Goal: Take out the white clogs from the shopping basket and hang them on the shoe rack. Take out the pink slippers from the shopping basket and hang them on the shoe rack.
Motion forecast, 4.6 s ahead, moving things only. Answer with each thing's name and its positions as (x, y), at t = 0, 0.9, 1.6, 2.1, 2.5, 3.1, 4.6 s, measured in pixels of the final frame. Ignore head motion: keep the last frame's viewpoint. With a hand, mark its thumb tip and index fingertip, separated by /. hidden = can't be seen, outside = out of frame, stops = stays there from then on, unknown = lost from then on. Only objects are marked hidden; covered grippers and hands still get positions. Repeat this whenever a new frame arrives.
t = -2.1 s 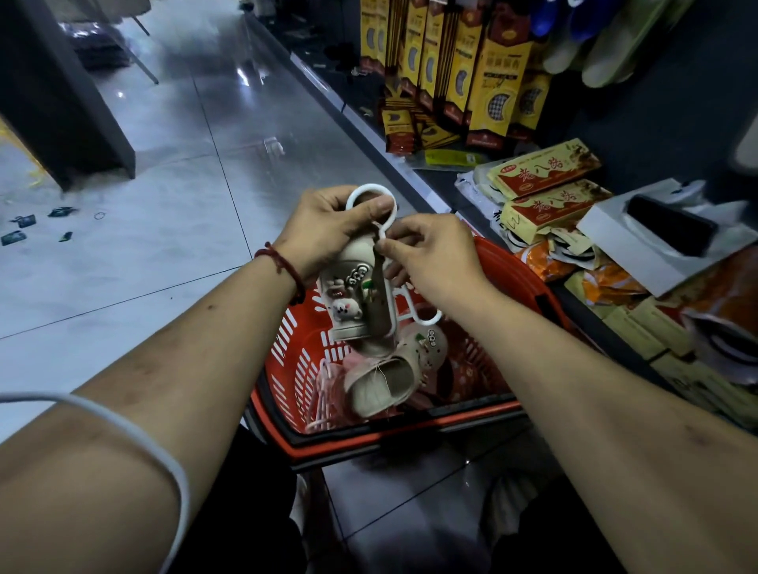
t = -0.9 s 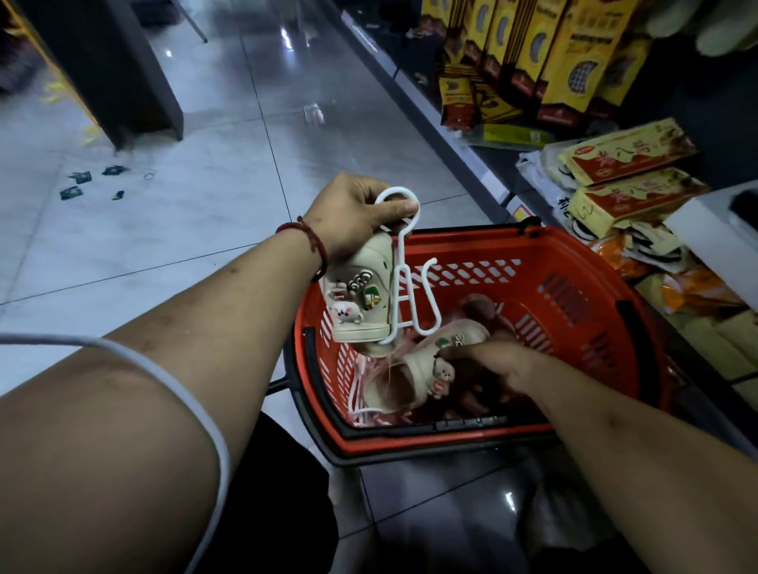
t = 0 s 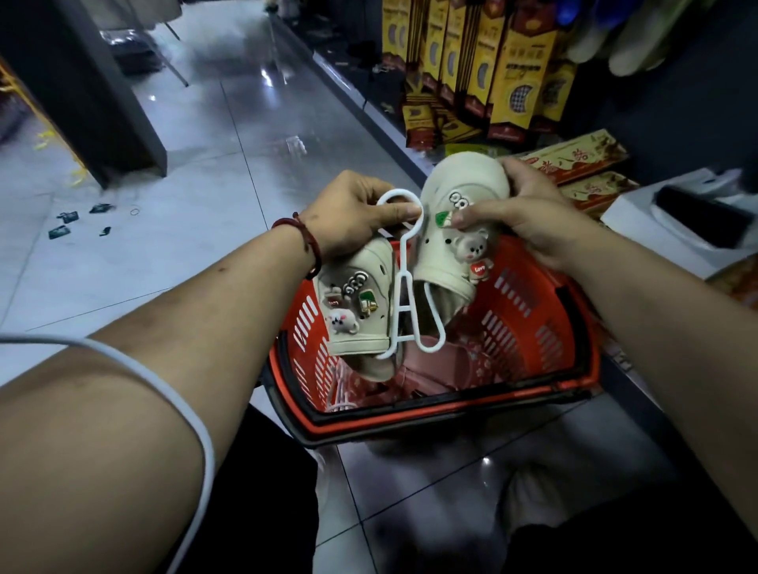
white clog with charms: (359, 303) (356, 285) hidden outside outside outside hidden
white clog with charms: (457, 234) (445, 280) hidden hidden hidden outside hidden
white plastic shoe hanger: (404, 282) (407, 258) hidden hidden hidden outside hidden
left hand: (413, 209)/(416, 212) (416, 192)/(417, 199) outside unknown
right hand: (450, 228)/(466, 178) (420, 211)/(428, 191) outside unknown

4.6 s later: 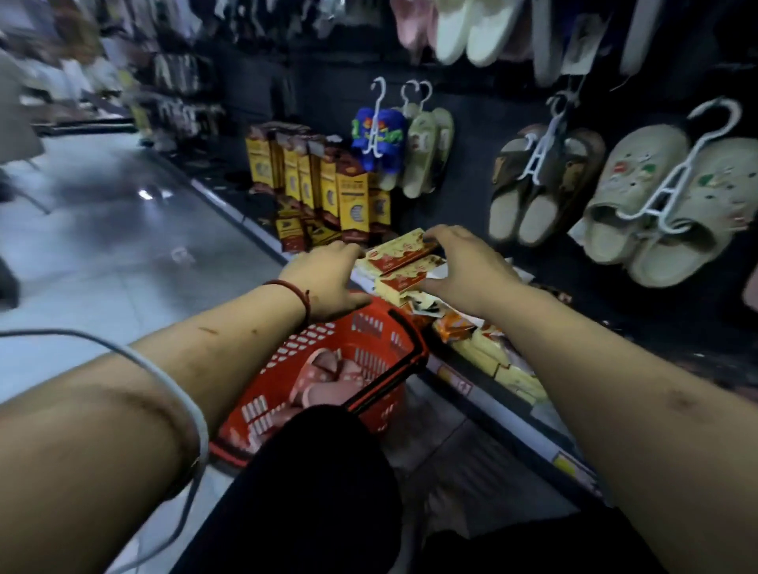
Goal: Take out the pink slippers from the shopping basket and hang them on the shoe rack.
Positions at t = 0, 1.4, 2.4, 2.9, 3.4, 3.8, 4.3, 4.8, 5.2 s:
pink slipper with cartoon charms: hidden (301, 433) (280, 449) (270, 388) (253, 358) (231, 337) (224, 332) (212, 327) (197, 343)
pink slipper with cartoon charms: hidden (257, 418) (257, 418) (257, 418) (257, 418) (257, 418) (257, 418) (257, 418) (254, 391)
left hand: (374, 296)/(361, 251) (192, 505)/(207, 449) (231, 482)/(241, 448) (208, 418)/(201, 403) (232, 393)/(228, 328) (193, 352)/(199, 345) (200, 347)/(193, 345) (208, 345)/(197, 342) (204, 357)/(204, 345)
right hand: (420, 281)/(425, 233) (325, 449)/(323, 406) (295, 471)/(302, 448) (260, 389)/(273, 377) (244, 369)/(241, 339) (246, 346)/(260, 296) (290, 445)/(288, 430) (295, 391)/(295, 409) (267, 324)/(270, 345)

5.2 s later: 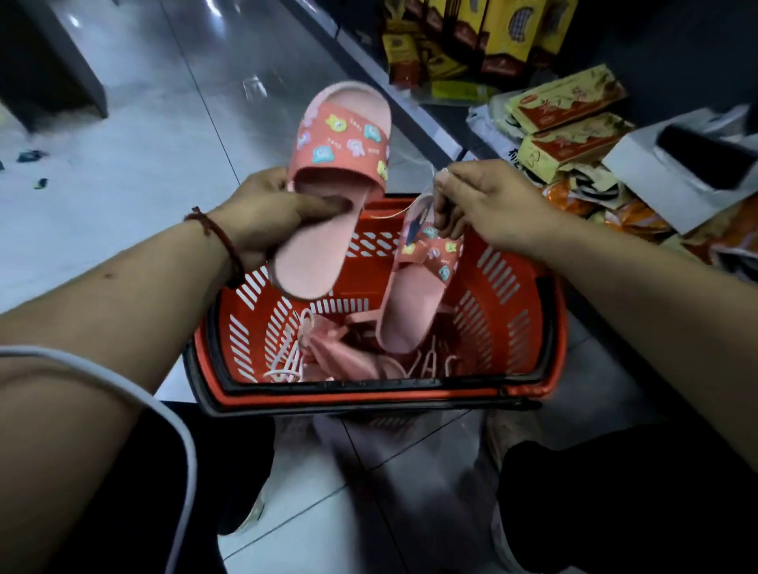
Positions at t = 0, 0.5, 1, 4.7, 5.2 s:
pink slipper with cartoon charms: (332, 187) (324, 272) (325, 311) (306, 316) (304, 305)
pink slipper with cartoon charms: (419, 275) (424, 286) (391, 279) (355, 245) (351, 233)
left hand: (344, 210)/(339, 192) (320, 286)/(321, 284) (317, 311)/(304, 263) (349, 255)/(351, 249) (345, 225)/(336, 226)
right hand: (437, 174)/(437, 209) (410, 152)/(411, 193) (373, 170)/(381, 205) (434, 365)/(434, 370) (462, 351)/(456, 357)

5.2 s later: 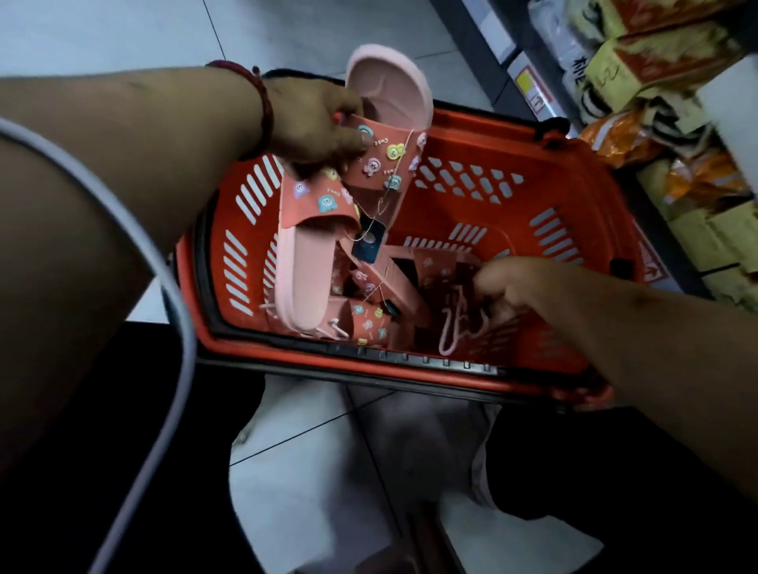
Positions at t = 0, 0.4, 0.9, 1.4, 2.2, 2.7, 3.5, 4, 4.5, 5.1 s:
pink slipper with cartoon charms: (310, 237) (331, 209) (335, 121) (357, 145) (377, 130) (390, 146) (425, 162) (506, 132) (556, 106) (533, 140)
pink slipper with cartoon charms: (385, 148) (412, 69) outside outside outside outside outside outside (450, 57) (406, 303)
white plastic shoe hanger: (459, 314) (539, 227) (528, 71) (550, 81) (493, 83) outside (581, 6) outside outside outside
left hand: (376, 134)/(363, 133) (399, 52)/(387, 54) outside outside outside outside outside outside outside outside
right hand: (481, 306)/(472, 311) (564, 213)/(565, 231) outside/(585, 102) (623, 43)/(613, 93) (560, 78)/(551, 110) outside outside outside outside outside

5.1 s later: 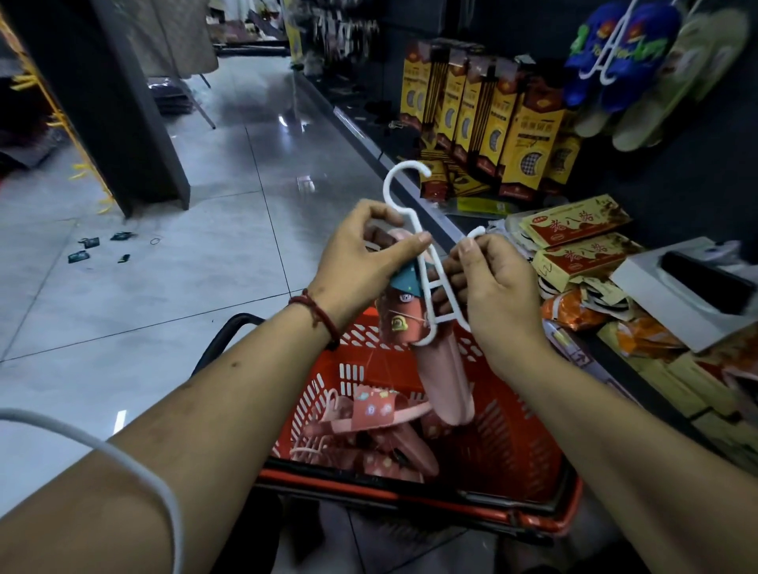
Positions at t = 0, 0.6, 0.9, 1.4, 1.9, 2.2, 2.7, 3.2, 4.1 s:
pink slipper with cartoon charms: (429, 331) (401, 278) (386, 274) (367, 268) (289, 279) (319, 322) (368, 325) (371, 340) (338, 324)
pink slipper with cartoon charms: (370, 413) (370, 413) (357, 397) (365, 399) (399, 389) (438, 319) (477, 276) (490, 274) (465, 262)
white plastic shoe hanger: (429, 263) (395, 212) (382, 198) (366, 200) (270, 213) (323, 243) (379, 265) (399, 265) (355, 237)
left hand: (425, 238)/(404, 226) (400, 178)/(400, 204) (390, 164)/(389, 188) (365, 171)/(365, 195) (271, 175)/(272, 207) (323, 213)/(324, 233) (387, 231)/(378, 258) (412, 236)/(396, 264) (357, 204)/(352, 237)
right hand: (468, 241)/(450, 259) (488, 229)/(469, 251) (432, 385)/(425, 390) (343, 395)/(370, 378) (411, 352)/(404, 354) (459, 299)/(451, 293) (515, 242)/(509, 251) (523, 238)/(517, 250) (499, 236)/(491, 243)

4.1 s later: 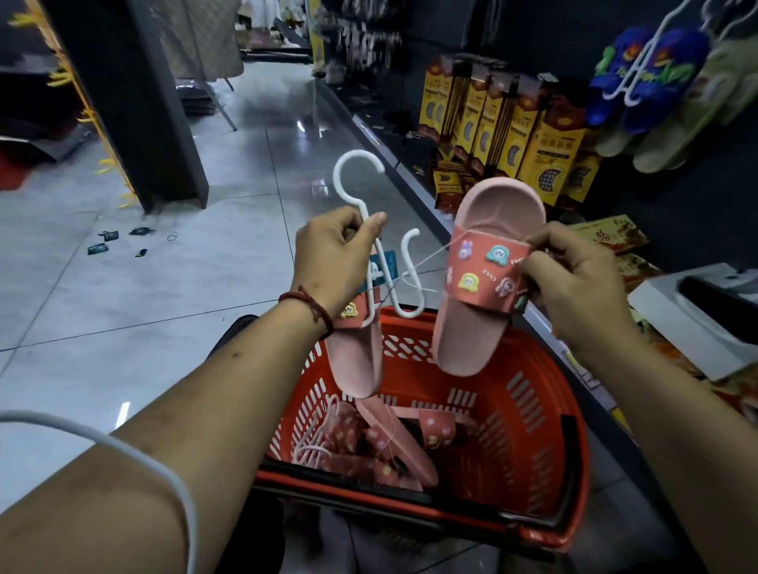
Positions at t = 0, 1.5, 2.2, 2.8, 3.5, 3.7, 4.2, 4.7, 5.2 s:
pink slipper with cartoon charms: (355, 331) (364, 338) (362, 338) (441, 398) outside outside outside outside (515, 346)
pink slipper with cartoon charms: (486, 277) (444, 319) (432, 334) (526, 370) outside outside outside outside (592, 352)
white plastic shoe hanger: (377, 246) (402, 267) (406, 283) (494, 306) outside outside hidden outside (585, 285)
left hand: (381, 214)/(374, 246) (412, 238)/(411, 259) (423, 250)/(421, 259) (464, 316)/(480, 278) outside outside unknown
right hand: (522, 253)/(515, 260) (456, 303)/(465, 286) (439, 289)/(439, 296) (548, 296)/(544, 304) outside outside unknown

